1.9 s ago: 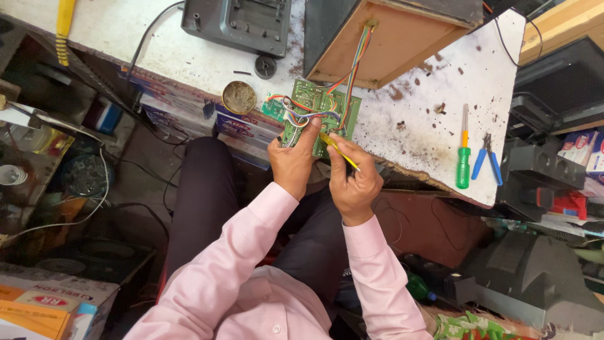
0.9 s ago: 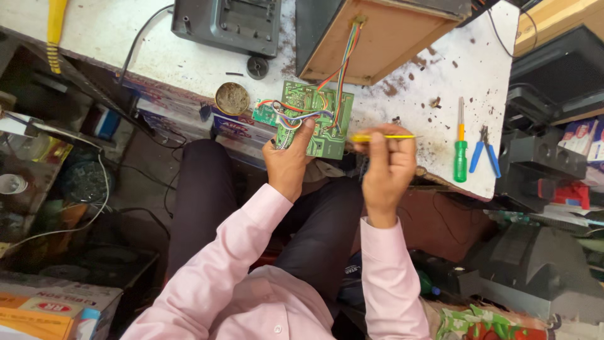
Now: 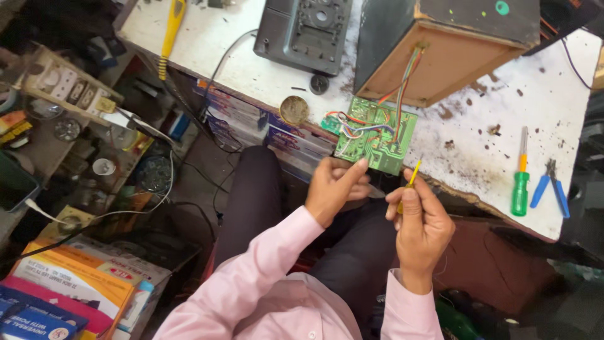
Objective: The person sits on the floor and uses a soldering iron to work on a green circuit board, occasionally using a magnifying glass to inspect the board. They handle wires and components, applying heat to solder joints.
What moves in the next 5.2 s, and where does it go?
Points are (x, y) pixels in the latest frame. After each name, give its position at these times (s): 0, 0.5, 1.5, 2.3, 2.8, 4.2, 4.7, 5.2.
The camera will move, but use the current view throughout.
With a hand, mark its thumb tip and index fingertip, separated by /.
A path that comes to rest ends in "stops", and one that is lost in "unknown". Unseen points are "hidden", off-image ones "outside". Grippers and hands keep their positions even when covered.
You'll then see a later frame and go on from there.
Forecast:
green circuit board with wires: (376, 136) (390, 134) (390, 134) (390, 134) (390, 134) (371, 134) stops
small yellow screwdriver: (410, 185) (327, 128) (331, 124) (325, 121) (329, 120) (366, 174) (366, 182) (365, 185)
left hand: (363, 161)/(354, 164) (314, 128)/(290, 101) (319, 131)/(297, 110) (317, 129)/(297, 110) (319, 129)/(298, 109) (347, 160)/(356, 162) stops
right hand: (409, 192)/(409, 172) (326, 132)/(327, 121) (329, 120)/(328, 115) (329, 116)/(336, 128) (338, 121)/(335, 129) (366, 173)/(367, 168) (360, 181)/(367, 175) (358, 180)/(365, 175)

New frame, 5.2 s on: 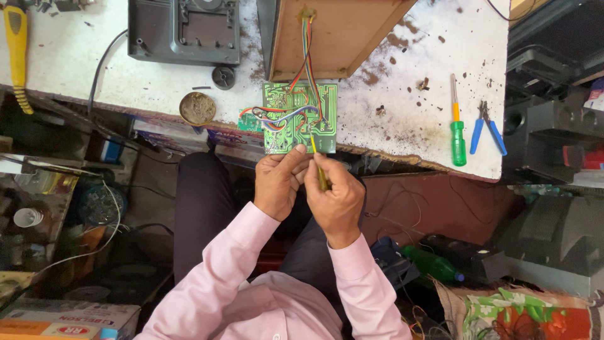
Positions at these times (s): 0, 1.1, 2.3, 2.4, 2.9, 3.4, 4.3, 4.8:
small yellow screwdriver: (319, 165) (312, 151) (312, 153) (313, 157) (312, 159) (318, 157) (393, 135) (429, 91)
right hand: (311, 163)/(317, 155) (312, 157)/(314, 153) (310, 164)/(316, 158) (307, 167)/(314, 160) (308, 165)/(308, 153) (315, 169)/(312, 158) (380, 146)/(401, 131) (423, 104)/(438, 99)

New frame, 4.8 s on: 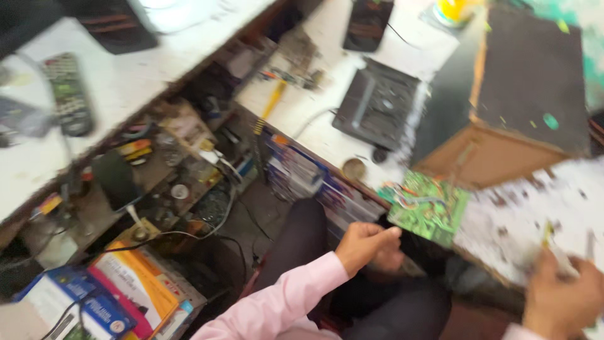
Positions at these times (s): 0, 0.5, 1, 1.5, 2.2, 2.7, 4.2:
yellow soldering iron: (273, 100) (278, 95) (278, 168) outside outside outside outside
wooden tool drawer: (351, 200) (351, 200) (351, 200) (351, 200) (347, 211) (335, 224) (327, 223)
left hand: (398, 225)/(398, 242) (286, 112)/(272, 100) (263, 193)/(248, 204) (352, 235)/(340, 235) (350, 222)/(344, 210) (326, 260)/(323, 241) (333, 253)/(335, 208)
right hand: (535, 249)/(557, 251) (551, 272)/(561, 268) (294, 263)/(300, 239) outside outside outside outside

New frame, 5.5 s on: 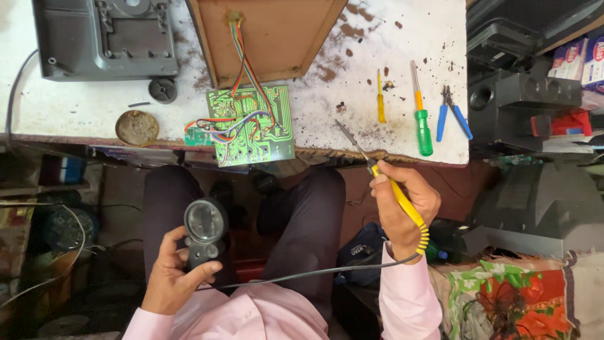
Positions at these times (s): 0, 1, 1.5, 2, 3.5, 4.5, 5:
yellow soldering iron: (389, 185) (413, 185) (392, 210) (370, 199) (368, 194) stops
black magnifying glass: (205, 231) (269, 178) (304, 165) stops
left hand: (216, 264)/(194, 228) (268, 223)/(254, 188) (299, 207)/(291, 186) (300, 213)/(294, 188) stops
right hand: (383, 176)/(382, 166) (426, 185)/(418, 176) (404, 211)/(398, 200) (378, 199)/(372, 191) (371, 188)/(366, 180) stops

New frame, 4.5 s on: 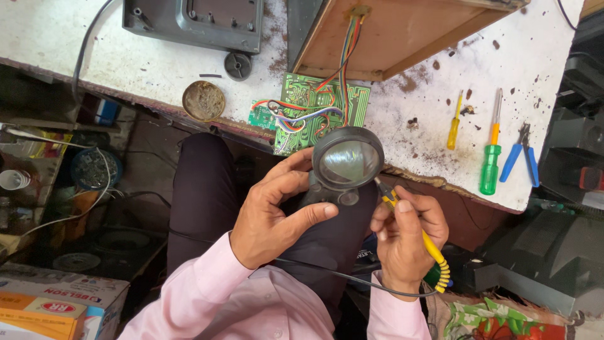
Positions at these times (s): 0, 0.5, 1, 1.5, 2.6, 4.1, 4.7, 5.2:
yellow soldering iron: (398, 210) (396, 209) (398, 212) (448, 226) (425, 213) (423, 211) (397, 217) (393, 209)
black magnifying glass: (343, 166) (344, 167) (343, 167) (309, 166) (307, 162) (324, 163) (343, 163) (344, 164)
left hand: (332, 215)/(329, 184) (332, 215)/(327, 185) (330, 215)/(327, 186) (301, 211)/(305, 178) (299, 207)/(302, 174) (314, 207)/(317, 184) (330, 208)/(330, 181) (330, 210)/(330, 184)
right hand: (405, 205)/(401, 195) (405, 203)/(397, 194) (407, 206)/(402, 197) (447, 221)/(453, 208) (419, 205)/(425, 193) (421, 208)/(427, 195) (408, 214)/(401, 204) (398, 204)/(393, 194)

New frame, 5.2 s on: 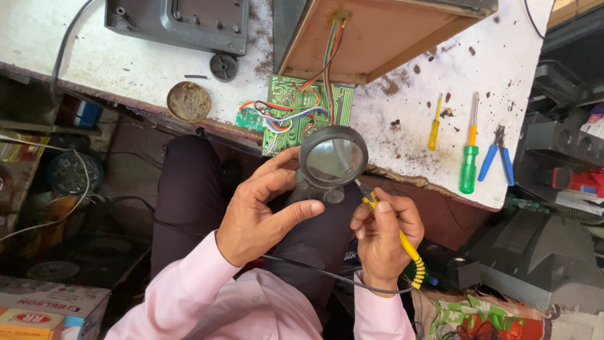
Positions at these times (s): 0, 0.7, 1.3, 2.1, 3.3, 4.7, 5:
yellow soldering iron: (379, 210) (376, 207) (378, 209) (415, 212) (420, 218) (384, 204) (385, 204)
black magnifying glass: (330, 165) (330, 165) (330, 166) (306, 164) (328, 169) (332, 163) (332, 163)
left hand: (317, 211)/(317, 186) (318, 211)/(317, 186) (318, 210)/(315, 188) (296, 210)/(300, 187) (318, 215)/(313, 186) (322, 209)/(316, 181) (321, 209)/(315, 181)
right hand: (384, 205)/(379, 195) (380, 206)/(377, 195) (382, 206)/(378, 195) (411, 209)/(414, 196) (422, 218)/(425, 207) (389, 202)/(384, 191) (390, 203)/(385, 190)

